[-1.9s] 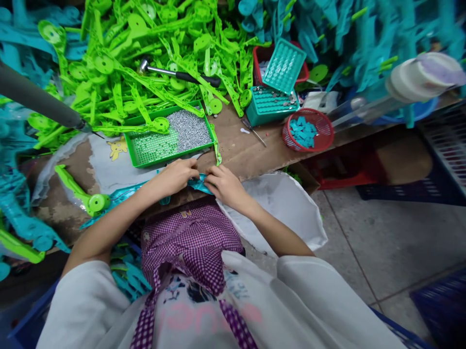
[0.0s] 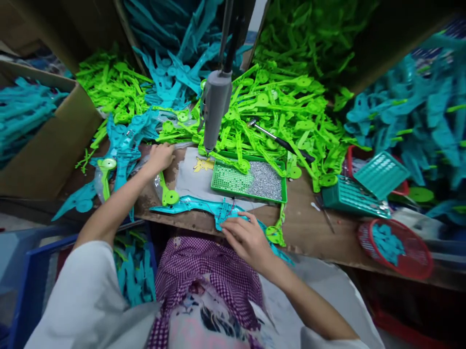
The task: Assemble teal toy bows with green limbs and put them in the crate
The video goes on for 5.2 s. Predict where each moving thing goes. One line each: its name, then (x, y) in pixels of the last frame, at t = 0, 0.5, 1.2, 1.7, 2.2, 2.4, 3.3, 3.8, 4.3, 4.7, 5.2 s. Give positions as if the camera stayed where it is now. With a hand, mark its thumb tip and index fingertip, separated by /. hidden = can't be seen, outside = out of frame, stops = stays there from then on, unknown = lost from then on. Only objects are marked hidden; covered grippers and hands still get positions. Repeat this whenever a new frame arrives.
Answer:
clear curved plastic insert: (177, 146) (167, 146) (362, 212) (310, 218) (304, 215) (303, 215) (294, 212) (292, 215) (290, 215) (292, 216) (293, 218)
left hand: (171, 154)/(173, 149) (154, 149)/(155, 150) (275, 216)/(280, 207) (276, 248)/(288, 230) (283, 228)/(287, 229) (282, 228)/(287, 228) (276, 225)/(285, 222) (275, 224)/(281, 221) (274, 225)/(284, 210) (275, 225)/(287, 213) (277, 226)/(286, 220)
right hand: (224, 228)/(219, 227) (199, 229)/(192, 225) (317, 224)/(300, 210) (310, 221)/(305, 217) (305, 219)/(300, 216) (303, 218)/(299, 215) (292, 216)/(294, 214) (290, 216)/(293, 216) (293, 215)/(295, 208) (295, 203)/(293, 191) (293, 196)/(286, 186)

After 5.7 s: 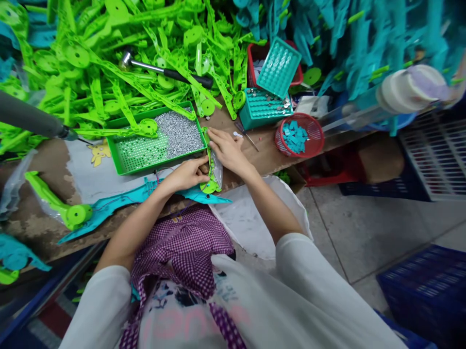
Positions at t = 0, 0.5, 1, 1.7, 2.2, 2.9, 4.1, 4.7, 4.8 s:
clear curved plastic insert: (216, 165) (214, 156) (214, 155) (213, 154) (215, 159) stops
left hand: (208, 181)/(214, 163) (212, 178)/(212, 160) (208, 181)/(212, 159) (206, 181)/(209, 161) (199, 180)/(204, 163) (186, 186)/(190, 186) (185, 183)/(187, 190) (177, 181)/(185, 177) (174, 183)/(183, 176)
right hand: (211, 141)/(204, 132) (217, 173)/(209, 173) (214, 175)/(209, 174) (210, 174)/(206, 171) (204, 197)/(198, 190) (193, 199)/(194, 200) (194, 190)/(194, 193) (226, 185)/(221, 179) (229, 182)/(223, 175)

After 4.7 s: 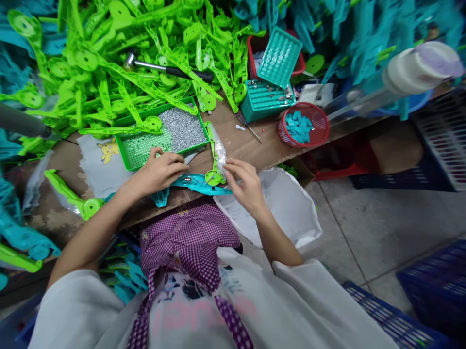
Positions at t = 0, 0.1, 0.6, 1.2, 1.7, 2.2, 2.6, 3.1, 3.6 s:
green limb cover with round end: (125, 130) (125, 130) (125, 130) (129, 132) (125, 142) (197, 126) (218, 155) stops
left hand: (181, 174)/(189, 170) (179, 176)/(188, 169) (167, 194)/(171, 188) (156, 198)/(154, 195) (159, 206)/(160, 201) (213, 164)/(208, 146) (221, 169)/(219, 156) (220, 162)/(219, 151) (220, 161)/(216, 149)
right hand: (230, 177)/(225, 171) (233, 173)/(226, 167) (226, 160)/(220, 151) (153, 138)/(154, 128) (163, 142)/(161, 140) (222, 180)/(223, 181) (218, 139)/(217, 130) (211, 136)/(208, 132) (209, 136)/(204, 130)

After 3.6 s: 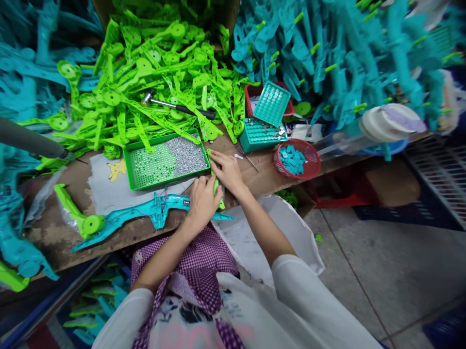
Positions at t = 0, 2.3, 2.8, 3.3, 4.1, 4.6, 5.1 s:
gray hanging electric screwdriver: (25, 141) (102, 126) (121, 132) (125, 113) (229, 101) (222, 103) (199, 89)
right hand: (211, 161)/(206, 155) (63, 154)/(86, 155) (91, 144)/(100, 150) (91, 120)/(101, 130) (211, 102)/(200, 105) (208, 104)/(201, 115) (179, 114)/(166, 121)

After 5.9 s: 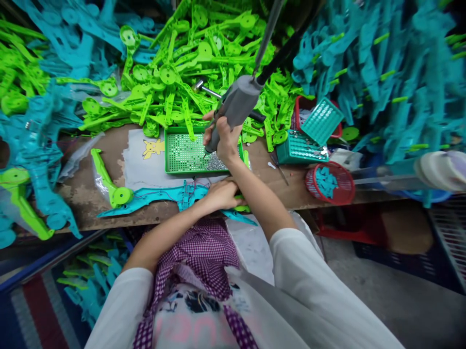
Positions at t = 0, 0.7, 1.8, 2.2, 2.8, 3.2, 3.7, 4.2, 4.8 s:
teal toy bow body with green limbs: (187, 196) (187, 196) (187, 196) (187, 196) (187, 196) (190, 185) stops
clear curved plastic insert: (254, 181) (254, 181) (254, 181) (254, 178) (252, 173) (252, 170) stops
green limb cover with round end: (246, 165) (246, 165) (246, 165) (246, 165) (246, 165) (250, 172) (254, 170) (252, 171) (249, 169)
gray hanging electric screwdriver: (233, 111) (329, 150) (319, 151) (236, 115) (238, 111) (380, 168) (346, 162) (324, 168) (316, 169)
left hand: (245, 201)/(242, 188) (245, 200)/(244, 186) (245, 201)/(244, 187) (244, 200)/(240, 187) (243, 199)/(241, 188) (248, 188)/(241, 182) stops
right hand: (219, 114)/(206, 119) (330, 159)/(280, 149) (320, 162)/(279, 155) (219, 118)/(204, 124) (226, 113)/(208, 116) (378, 182)/(305, 162) (343, 175)/(290, 165) (314, 182)/(276, 168) (307, 188)/(273, 176)

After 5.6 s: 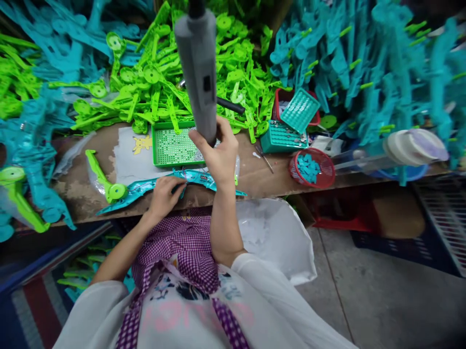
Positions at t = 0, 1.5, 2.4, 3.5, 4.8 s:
teal toy bow body with green limbs: (179, 179) (173, 187) (174, 188) (172, 191) (170, 190)
gray hanging electric screwdriver: (199, 78) (78, 64) stops
left hand: (185, 185)/(187, 184) (172, 190)/(169, 191) (184, 175)/(188, 175) (171, 191)/(182, 192) (168, 184)/(168, 184)
right hand: (189, 130)/(198, 115) (177, 208)/(179, 197) (189, 198)/(182, 187) (167, 172)/(166, 178) (183, 193)/(182, 192)

